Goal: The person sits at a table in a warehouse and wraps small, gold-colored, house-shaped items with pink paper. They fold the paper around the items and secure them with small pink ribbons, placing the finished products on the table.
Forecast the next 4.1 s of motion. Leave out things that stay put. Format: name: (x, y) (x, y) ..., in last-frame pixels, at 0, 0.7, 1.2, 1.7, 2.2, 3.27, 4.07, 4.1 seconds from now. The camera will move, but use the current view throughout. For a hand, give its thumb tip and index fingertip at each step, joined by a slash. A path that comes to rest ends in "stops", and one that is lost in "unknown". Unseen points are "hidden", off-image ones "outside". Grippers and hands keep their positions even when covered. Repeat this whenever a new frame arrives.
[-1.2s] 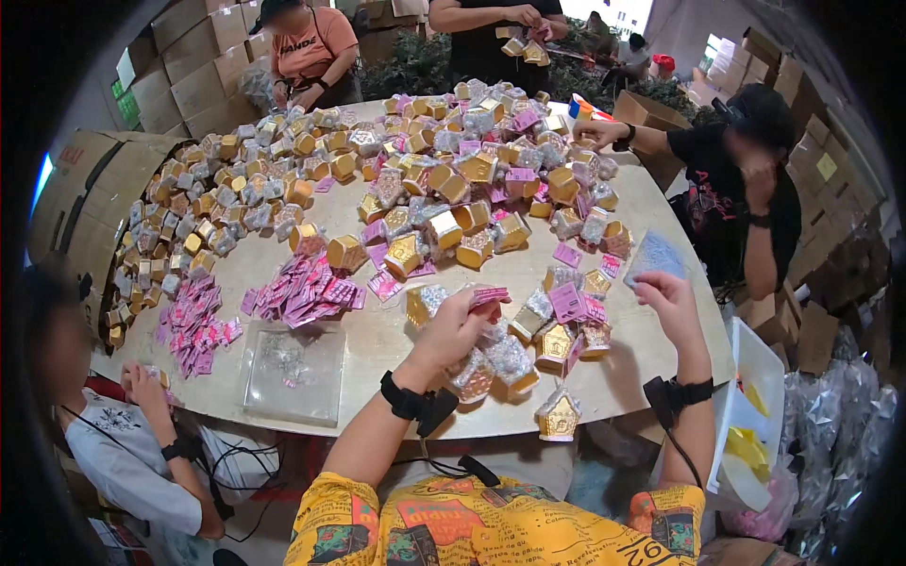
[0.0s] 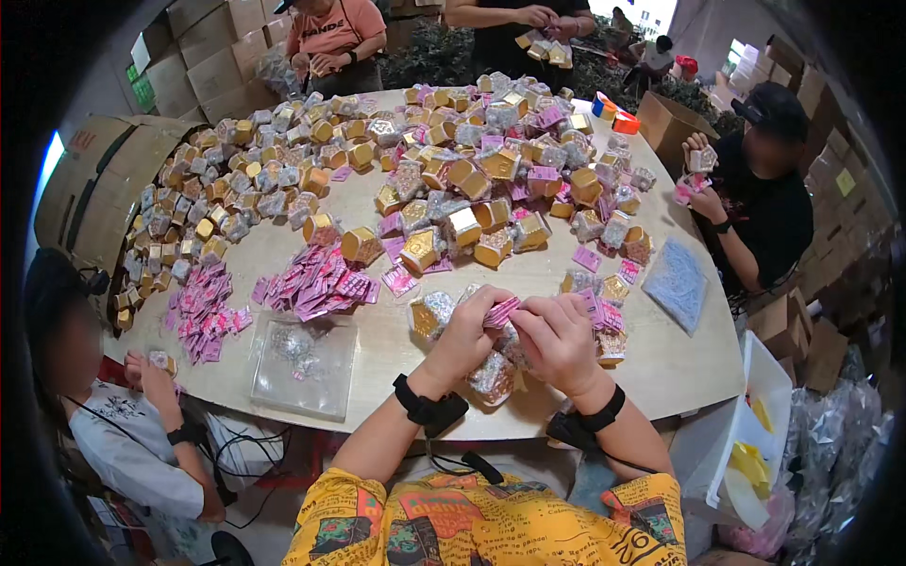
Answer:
left hand: (506, 319)/(510, 301) (497, 311)/(505, 298) (500, 292)/(510, 286) (498, 281)/(508, 277) (500, 287)/(511, 291) (492, 290)/(503, 294) stops
right hand: (524, 332)/(520, 313) (587, 284)/(592, 264) (497, 313)/(489, 261) (493, 311)/(484, 264) (674, 268)/(675, 266) (656, 268)/(657, 271) (688, 276)/(686, 273) (689, 286)/(687, 282)

